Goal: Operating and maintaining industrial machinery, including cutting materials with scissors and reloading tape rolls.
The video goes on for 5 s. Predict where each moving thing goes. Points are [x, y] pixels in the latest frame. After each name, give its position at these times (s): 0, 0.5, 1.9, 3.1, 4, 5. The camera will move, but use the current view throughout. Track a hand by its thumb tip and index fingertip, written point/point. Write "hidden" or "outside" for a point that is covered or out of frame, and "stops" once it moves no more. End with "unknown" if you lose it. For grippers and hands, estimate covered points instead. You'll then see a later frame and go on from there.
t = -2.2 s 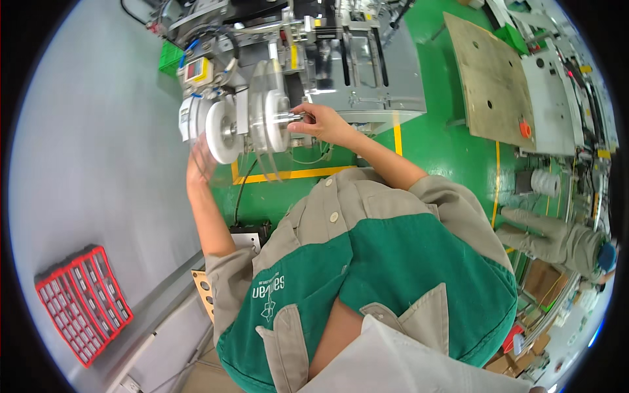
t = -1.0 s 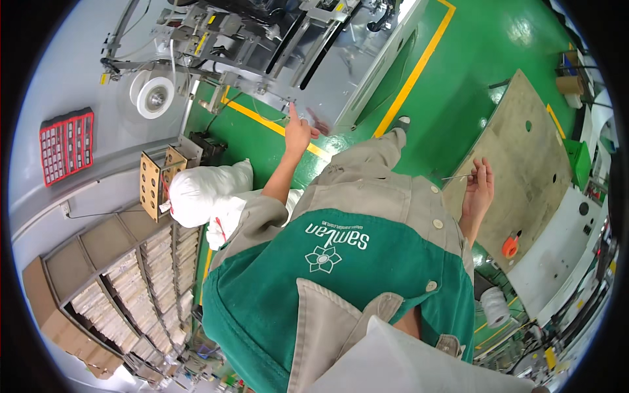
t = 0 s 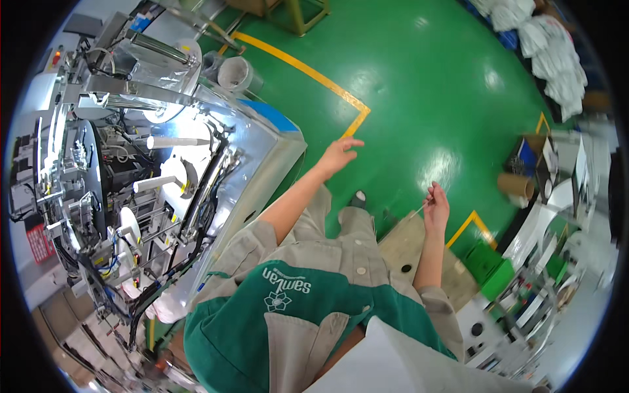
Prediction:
left hand: [352, 155]/[360, 144] [274, 91]/[275, 92] unknown
right hand: [437, 190]/[433, 184] [357, 73]/[354, 77] outside unknown

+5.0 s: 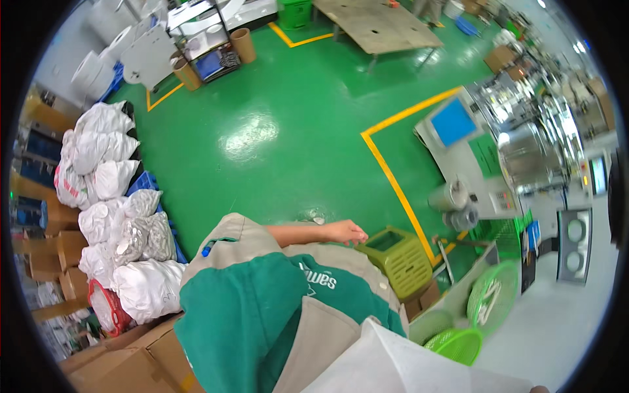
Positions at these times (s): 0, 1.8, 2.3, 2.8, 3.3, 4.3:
gray cleaning rag: hidden hidden [376, 41] [462, 58] [483, 76] [516, 97]
left hand: [363, 235]/[368, 235] [225, 61]/[224, 63] [374, 38]/[377, 38] [462, 57]/[464, 60] [484, 77]/[486, 77] [519, 103]/[519, 104]
right hand: [381, 277]/[378, 273] [266, 92]/[265, 96] [372, 44]/[374, 45] [458, 96]/[457, 98] [459, 83]/[456, 84] unknown

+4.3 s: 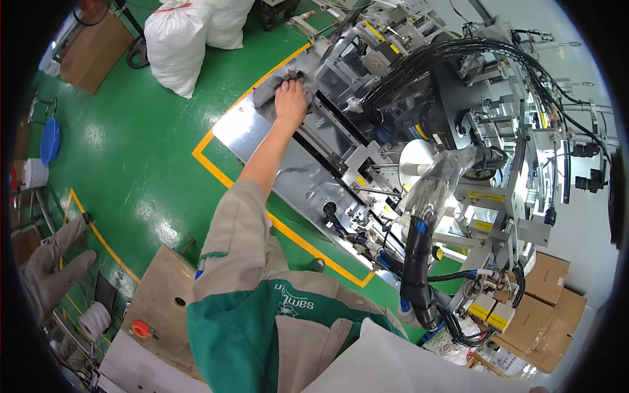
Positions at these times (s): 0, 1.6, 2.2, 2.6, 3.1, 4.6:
gray cleaning rag: [276, 90] [290, 59] [289, 51] [236, 99] [317, 72] [382, 390]
left hand: [307, 91]/[300, 83] [309, 66]/[308, 66] [302, 57]/[300, 59] [234, 100]/[236, 93] [318, 78]/[326, 76] [384, 392]/[380, 390]

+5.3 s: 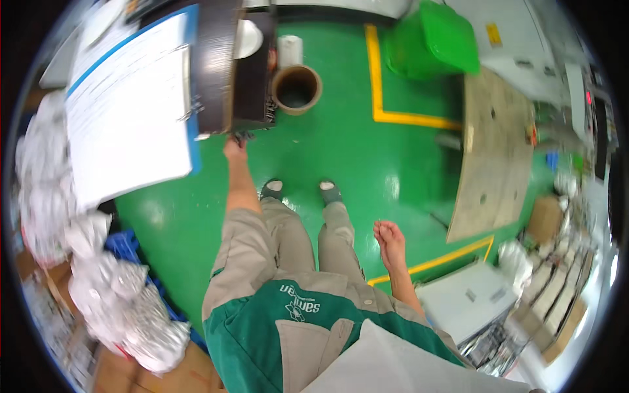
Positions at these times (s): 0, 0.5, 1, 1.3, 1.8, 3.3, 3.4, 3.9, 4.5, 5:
small silver hex key: hidden [397, 307] outside outside [403, 385] hidden hidden hidden hidden outside
white bin with plastic liner: hidden hidden [394, 334] [394, 334] [394, 334] [394, 332] [393, 332] [393, 335] [398, 370] [398, 370]
gray bin with plastic liner: hidden hidden [391, 346] [391, 346] [391, 346] [392, 347] [393, 344] [390, 346] [391, 369] [391, 369]
left hand: [231, 136]/[232, 135] [371, 277]/[365, 278] outside outside/[376, 392] [403, 386]/[401, 384] [394, 331]/[394, 332] [393, 332]/[393, 333] [392, 336]/[391, 336] outside [393, 391]/[397, 392]
right hand: [383, 225]/[381, 221] [431, 339]/[439, 328] outside outside [385, 390]/[386, 388] [389, 346]/[386, 347] [388, 345]/[385, 346] [389, 347]/[382, 345] outside outside

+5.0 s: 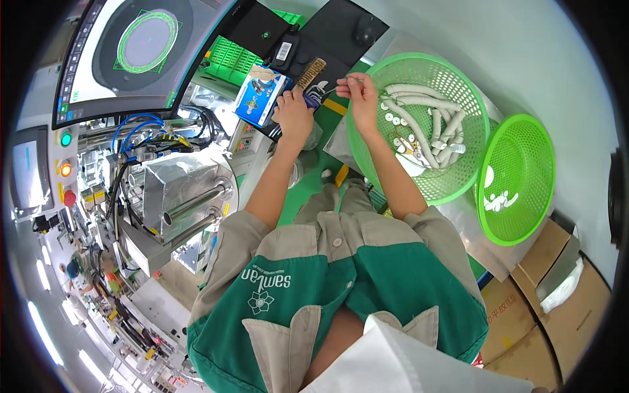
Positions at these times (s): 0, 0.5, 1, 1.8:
small silver hex key: [335, 88] [328, 92] [351, 71] [325, 106]
hex key set in blue holder: [308, 101] [301, 107] [307, 105] [300, 130]
left hand: [311, 110]/[300, 92] [311, 110]/[299, 94] [310, 102]/[301, 92] [304, 132]/[299, 114]

